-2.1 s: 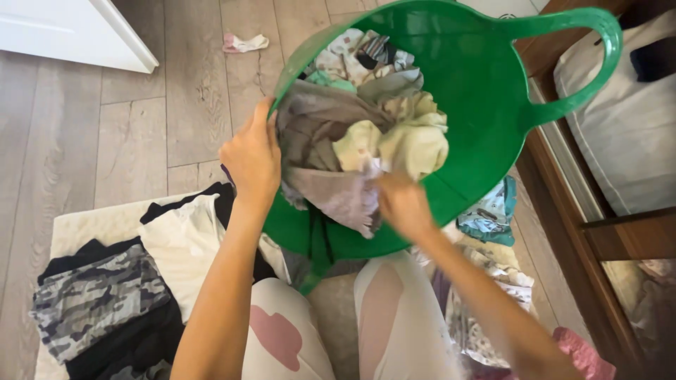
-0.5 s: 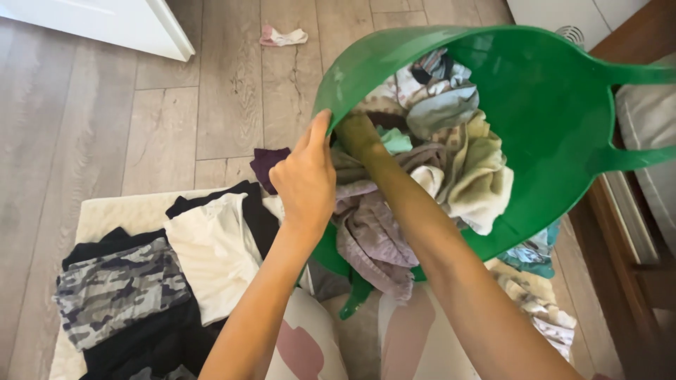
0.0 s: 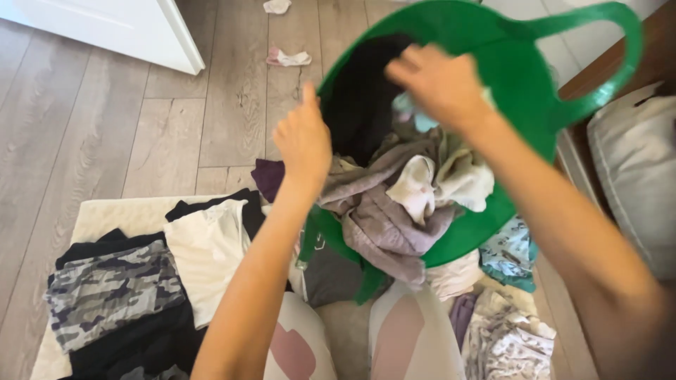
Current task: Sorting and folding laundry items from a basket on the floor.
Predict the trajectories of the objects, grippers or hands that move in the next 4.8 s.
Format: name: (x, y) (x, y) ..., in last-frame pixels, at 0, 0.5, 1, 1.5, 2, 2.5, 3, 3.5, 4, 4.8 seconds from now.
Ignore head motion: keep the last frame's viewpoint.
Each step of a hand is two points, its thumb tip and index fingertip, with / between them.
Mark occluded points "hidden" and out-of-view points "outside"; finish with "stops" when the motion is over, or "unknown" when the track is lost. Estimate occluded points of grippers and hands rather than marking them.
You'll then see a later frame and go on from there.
green plastic laundry basket: (438, 132) (366, 103) (347, 76) (360, 131) stops
mint green sheep-print shirt: (414, 112) (509, 18) (437, 122) (592, 166) outside outside outside outside outside outside
black T-shirt: (364, 95) (373, 31) (384, 119) stops
left hand: (314, 102)/(311, 86) (272, 79)/(268, 75) (259, 71)/(254, 62) (470, 134)/(436, 36) outside outside outside outside outside outside
right hand: (412, 81)/(397, 72) outside (430, 87)/(432, 43) (504, 68)/(485, 50) outside outside outside outside outside (434, 343)/(391, 360)

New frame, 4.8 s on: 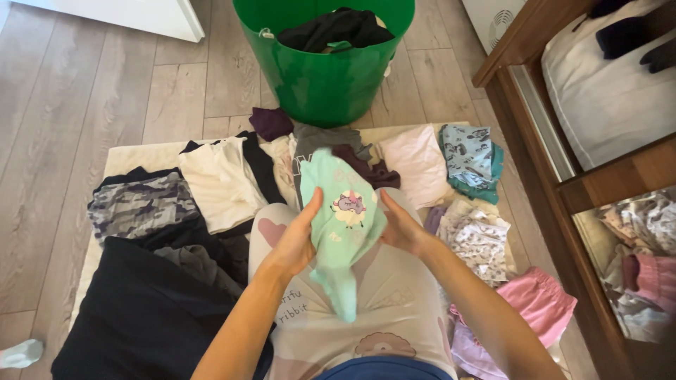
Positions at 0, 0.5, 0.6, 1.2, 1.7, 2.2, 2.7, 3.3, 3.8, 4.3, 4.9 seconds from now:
mint green sheep-print shirt: (343, 222) (353, 184) (360, 182) (419, 238) (537, 330) (528, 318) stops
black T-shirt: (334, 30) (334, 30) (334, 30) (334, 30) (334, 30) (334, 30) (334, 30) (318, 38) outside (444, 174) (442, 214)
left hand: (317, 191)/(347, 194) (267, 176)/(280, 173) (278, 174)/(290, 177) (364, 227)/(359, 208) (627, 346)/(634, 336) (535, 320)/(533, 313) (349, 47)/(344, 11) (329, 95)/(328, 51) outside (303, 45)/(304, 1) (461, 372)/(469, 361)
right hand: (382, 192)/(353, 215) (443, 167)/(438, 167) (456, 161)/(457, 160) (544, 251)/(550, 233) (591, 346)/(595, 321) (501, 337)/(518, 313) (465, 249)/(475, 242) (339, 10)/(341, 7) outside (623, 67)/(635, 55) (385, 190)/(373, 179)

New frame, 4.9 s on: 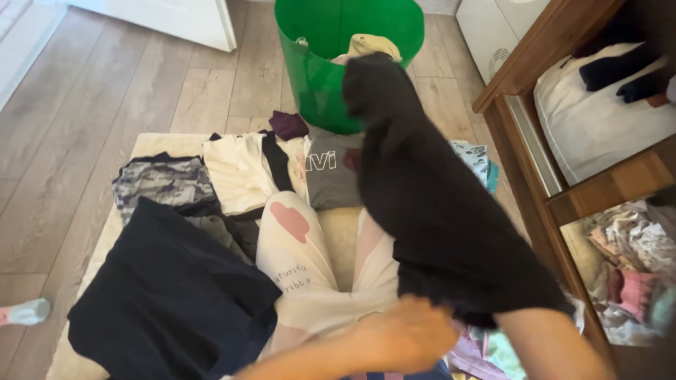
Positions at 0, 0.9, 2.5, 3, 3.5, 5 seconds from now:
black T-shirt: (444, 206) (389, 207) (339, 172) (354, 191) (354, 120) (227, 138)
left hand: (458, 350)/(466, 343) (339, 217)/(339, 198) (47, 73)/(65, 51) (213, 155)/(221, 149) (120, 60)/(119, 49) (52, 239)/outside
right hand: (394, 181)/(383, 172) (454, 205)/(439, 190) (633, 32)/(571, 33) (496, 93)/(482, 95) (584, 46)/(580, 40) (225, 158)/(210, 141)

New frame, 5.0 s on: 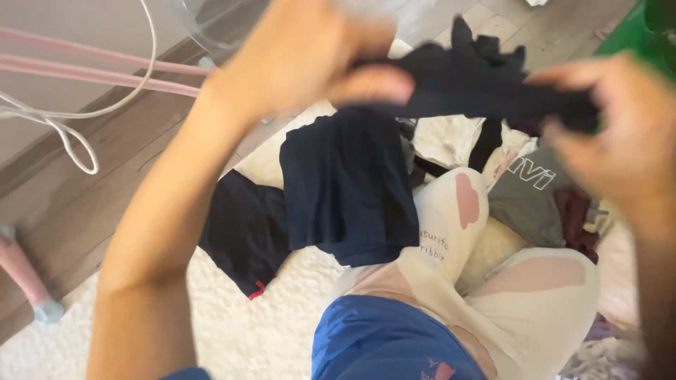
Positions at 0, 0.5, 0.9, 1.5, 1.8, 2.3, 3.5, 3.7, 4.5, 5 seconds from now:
green plastic laundry basket: (646, 32) (646, 32) outside outside outside outside outside outside outside outside
black T-shirt: (481, 84) (322, 149) stops
left hand: (399, 103)/(353, 70) (445, 226)/(459, 213) outside outside (663, 67)/(651, 64) (652, 82)/(659, 69) (659, 54)/(647, 58) (658, 54)/(649, 55) (672, 28)/(646, 40) (627, 21)/(602, 22)
right hand: (543, 125)/(560, 101) (560, 156)/(571, 128) (669, 177)/outside (573, 225)/(570, 209) (591, 213)/(588, 197) (673, 99)/(673, 93) (621, 130)/(633, 128) (635, 139)/(663, 129) outside outside

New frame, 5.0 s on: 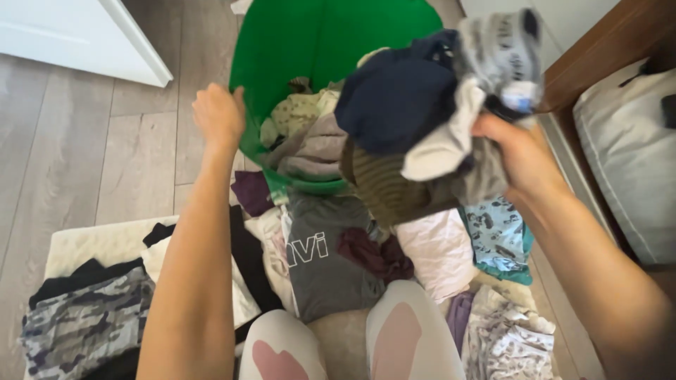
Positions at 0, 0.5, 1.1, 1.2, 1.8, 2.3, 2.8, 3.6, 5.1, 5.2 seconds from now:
green plastic laundry basket: (327, 84) (335, 182) stops
olive green ribbed bra: (396, 190) (404, 347) outside outside outside outside outside (354, 373) (401, 367) (412, 372)
bunch of gray and navy socks: (444, 100) (441, 262) (336, 344) stops
left hand: (238, 88)/(222, 99) (266, 216)/(252, 193) outside outside outside outside outside outside/(322, 355) (330, 345)/(371, 332) (357, 361)/(379, 343)
right hand: (472, 122)/(464, 105) (479, 278)/(460, 279) (381, 370)/(383, 349) (405, 347)/(391, 339) outside outside/(405, 351) outside/(405, 353) (392, 351)/(368, 339) (431, 365)/(424, 338) (440, 376)/(434, 350)

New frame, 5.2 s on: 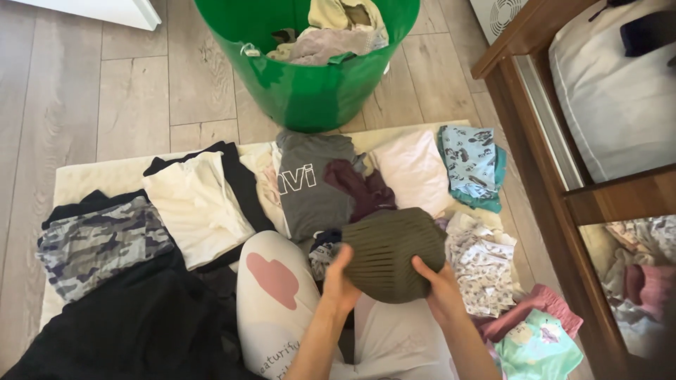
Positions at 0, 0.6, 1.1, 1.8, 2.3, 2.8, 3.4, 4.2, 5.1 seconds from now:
olive green ribbed bra: (393, 254) (441, 260) (384, 298) (250, 119) (261, 129) stops
dark purple folded garment: hidden (434, 213) (390, 284) (255, 123) stops
maroon underwear: (359, 187) (359, 187) (359, 187) (359, 187) (351, 170) (408, 235) (459, 328) (419, 313) (360, 373)
left hand: (346, 249)/(366, 239) (350, 235)/(376, 245) (375, 284)/(376, 261) (249, 138)/(225, 128) (299, 160)/(303, 144) (413, 216)/(417, 183) (424, 277)/(438, 264) (319, 262)/(318, 271) (399, 331)/(383, 328)
right hand: (417, 260)/(414, 245) (435, 284)/(438, 257) (430, 311)/(407, 280) (271, 135)/(280, 110) (361, 178)/(369, 171) (425, 203)/(422, 193) (451, 291)/(434, 237) (517, 259)/(462, 254) (396, 309)/(382, 271)

